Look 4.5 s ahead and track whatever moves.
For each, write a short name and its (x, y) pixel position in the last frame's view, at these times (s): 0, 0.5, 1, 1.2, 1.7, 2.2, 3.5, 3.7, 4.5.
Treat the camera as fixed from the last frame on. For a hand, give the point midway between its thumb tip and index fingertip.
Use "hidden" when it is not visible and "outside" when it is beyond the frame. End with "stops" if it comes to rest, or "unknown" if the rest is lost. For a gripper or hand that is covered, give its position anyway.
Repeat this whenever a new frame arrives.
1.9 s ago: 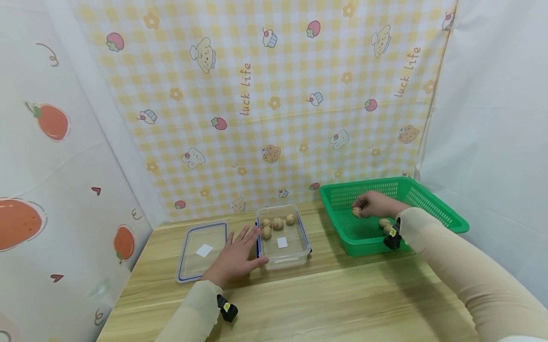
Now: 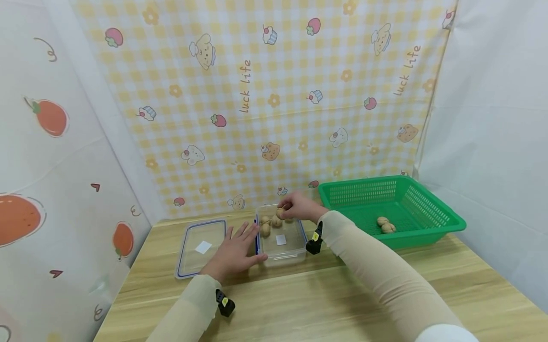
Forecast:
walnut: (280, 213) (274, 221) (268, 231) (267, 235) (267, 240) stops
right hand: (275, 213) (268, 223) (263, 234) (263, 237) (263, 240) (268, 228) (359, 196) (364, 198) (372, 217)

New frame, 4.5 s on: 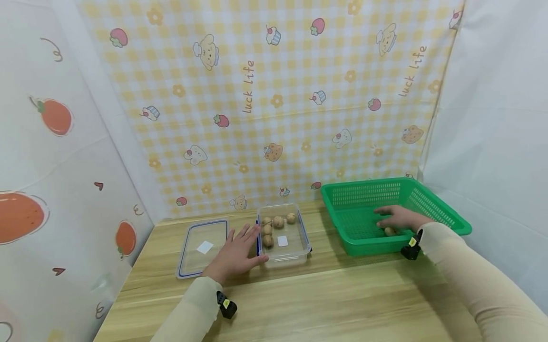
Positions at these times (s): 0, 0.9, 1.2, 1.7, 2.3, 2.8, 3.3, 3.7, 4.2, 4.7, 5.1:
walnut: (384, 224) (382, 227) (380, 224) (372, 213) (361, 204) (345, 202) (328, 200) (311, 204) (294, 215) (280, 227) (275, 237)
right hand: (375, 219) (378, 228) (377, 224) (368, 213) (357, 204) (342, 200) (323, 199) (307, 203) (290, 214) (275, 227) (270, 238)

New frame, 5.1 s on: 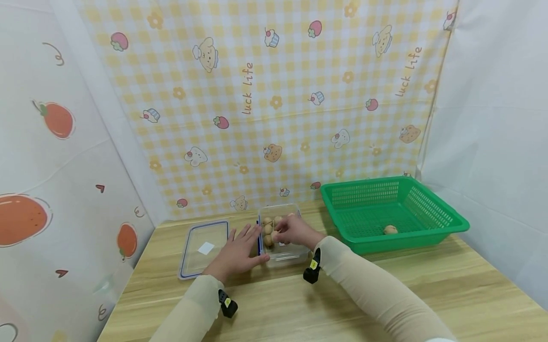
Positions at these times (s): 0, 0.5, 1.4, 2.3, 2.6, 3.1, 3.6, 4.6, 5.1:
walnut: (276, 237) (273, 246) stops
walnut: (390, 230) (390, 230) (390, 230) (390, 230) (390, 230) (390, 230) (390, 230) (389, 227) (376, 214)
right hand: (270, 238) (269, 249) (267, 250) (309, 197) (334, 190) (366, 200) (379, 215) (383, 226) (369, 213)

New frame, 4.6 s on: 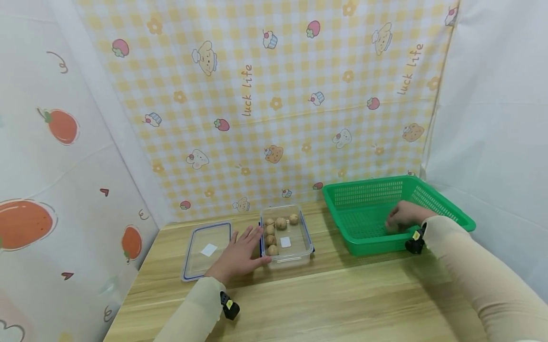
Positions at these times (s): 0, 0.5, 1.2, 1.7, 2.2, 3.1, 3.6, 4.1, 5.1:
walnut: (392, 227) (378, 215) (353, 206) (328, 204) (305, 212) (279, 239) (278, 249) stops
right hand: (386, 227) (372, 213) (347, 203) (322, 201) (298, 210) (273, 241) (270, 251) (255, 233) (229, 249)

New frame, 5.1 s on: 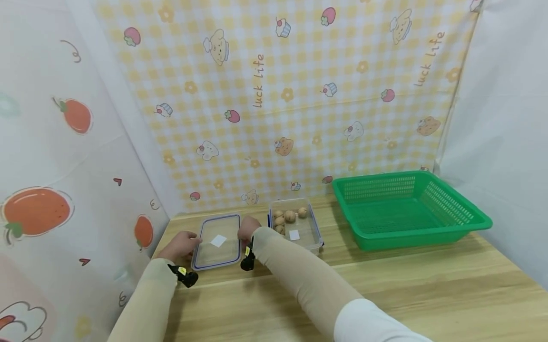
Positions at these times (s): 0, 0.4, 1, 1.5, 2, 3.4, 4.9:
clear plastic lid with blue seal: (218, 241) (220, 233) (249, 221) (280, 215) (290, 211) (291, 188) (293, 216)
left hand: (193, 240) (192, 234) (220, 219) (249, 212) (259, 204) (262, 193) (276, 227)
right hand: (238, 240) (241, 230) (267, 208) (299, 202) (310, 196) (310, 189) (304, 224)

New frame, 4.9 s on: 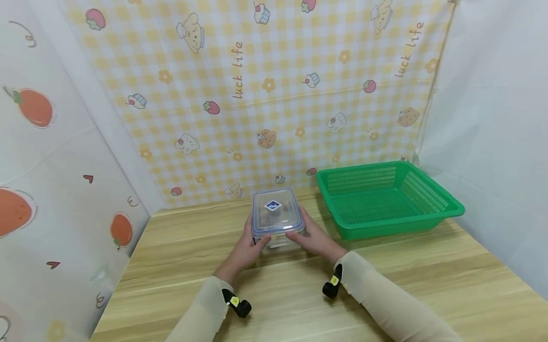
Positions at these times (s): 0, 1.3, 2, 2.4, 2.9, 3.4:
left hand: (259, 221) (257, 231) (245, 220) stops
right hand: (287, 217) (289, 226) (299, 213) (297, 211) (297, 208) unknown

